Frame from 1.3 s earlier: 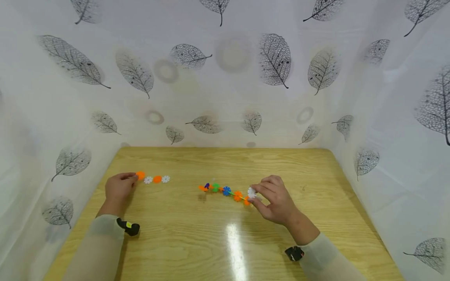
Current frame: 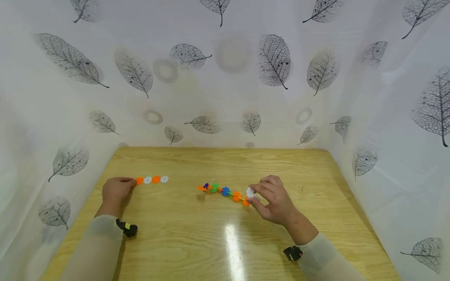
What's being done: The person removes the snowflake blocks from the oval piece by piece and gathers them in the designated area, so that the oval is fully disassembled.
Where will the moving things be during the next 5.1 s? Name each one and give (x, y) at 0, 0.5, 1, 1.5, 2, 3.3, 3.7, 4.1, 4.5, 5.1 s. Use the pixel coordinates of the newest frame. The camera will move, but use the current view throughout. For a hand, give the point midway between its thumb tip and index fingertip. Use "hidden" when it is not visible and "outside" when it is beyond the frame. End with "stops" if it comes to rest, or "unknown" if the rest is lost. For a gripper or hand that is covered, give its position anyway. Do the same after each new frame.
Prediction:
multicolored snowflake block assembly: (227, 193) (227, 193) (227, 192) (227, 192) (229, 193) (236, 198) (237, 197) (231, 191) stops
white snowflake block: (250, 193) (250, 193) (250, 192) (247, 192) (246, 193) (239, 190) (238, 190) (220, 177) (203, 175) (182, 179)
left hand: (133, 182) (148, 175) (175, 171) (205, 180) (225, 189) (236, 191) (234, 190) (218, 178) (200, 175) (178, 177)

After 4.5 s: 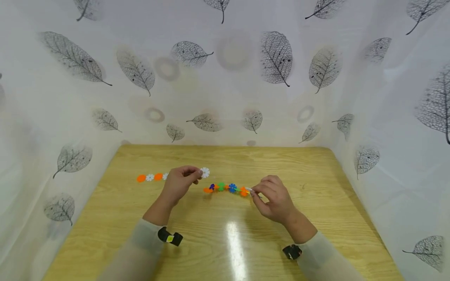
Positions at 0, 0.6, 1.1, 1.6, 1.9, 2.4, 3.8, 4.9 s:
white snowflake block: (205, 173) (184, 176) (170, 180) (166, 185) (165, 184) (165, 184) hidden (165, 185)
white snowflake block: (249, 189) (248, 189) (249, 189) (249, 189) (249, 189) (248, 189) (247, 188) (239, 188)
left hand: (201, 173) (180, 175) (166, 180) (162, 185) (160, 185) (161, 185) (200, 181) (240, 190)

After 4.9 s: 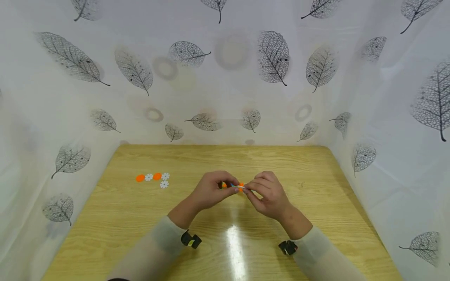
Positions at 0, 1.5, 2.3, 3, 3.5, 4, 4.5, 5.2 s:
white snowflake block: (238, 187) (227, 176) (210, 174) (191, 173) (175, 174) (162, 180) (157, 183) (156, 184)
left hand: (239, 189) (226, 179) (208, 175) (187, 173) (172, 174) (156, 178) (151, 182) (150, 183)

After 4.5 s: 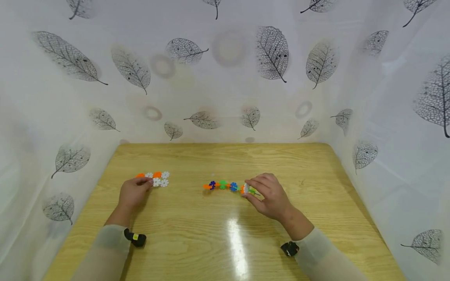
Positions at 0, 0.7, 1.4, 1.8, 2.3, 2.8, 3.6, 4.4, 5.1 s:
multicolored snowflake block assembly: (232, 187) (231, 187) (231, 187) (231, 187) (231, 187) (230, 187) (232, 188) (242, 194) (239, 193)
white snowflake block: (246, 188) (244, 188) (243, 189) (243, 189) (243, 188) (241, 188) (237, 188) (234, 190) (231, 189)
left hand: (151, 181) (150, 182) (150, 183) (151, 182) (169, 178) (186, 178) (215, 186) (232, 192) (228, 192)
right hand: (243, 190) (241, 190) (240, 191) (239, 191) (240, 191) (238, 190) (234, 191) stops

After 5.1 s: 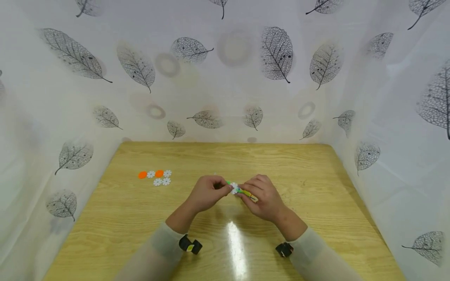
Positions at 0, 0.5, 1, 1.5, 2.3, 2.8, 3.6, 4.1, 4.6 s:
multicolored snowflake block assembly: (243, 192) (239, 188) (237, 188) (230, 187) stops
white snowflake block: (234, 188) (234, 187) (232, 187) (212, 173) (194, 174) (183, 174) (163, 177) (152, 179) (148, 181)
left hand: (231, 191) (230, 190) (224, 188) (209, 177) (191, 174) (179, 173) (159, 175) (148, 179) (143, 182)

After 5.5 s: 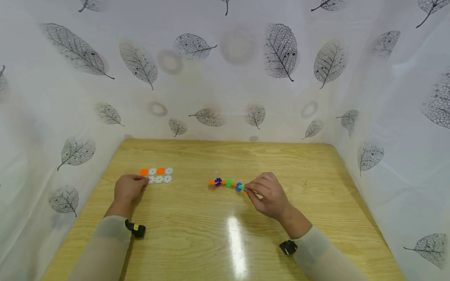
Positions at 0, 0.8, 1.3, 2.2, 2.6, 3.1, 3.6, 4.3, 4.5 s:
multicolored snowflake block assembly: hidden (232, 185) (232, 185) (235, 186) (238, 187) stops
left hand: (145, 181) (165, 172) (188, 174) (222, 181) (233, 186) (236, 188) (236, 187) (233, 186) (233, 186)

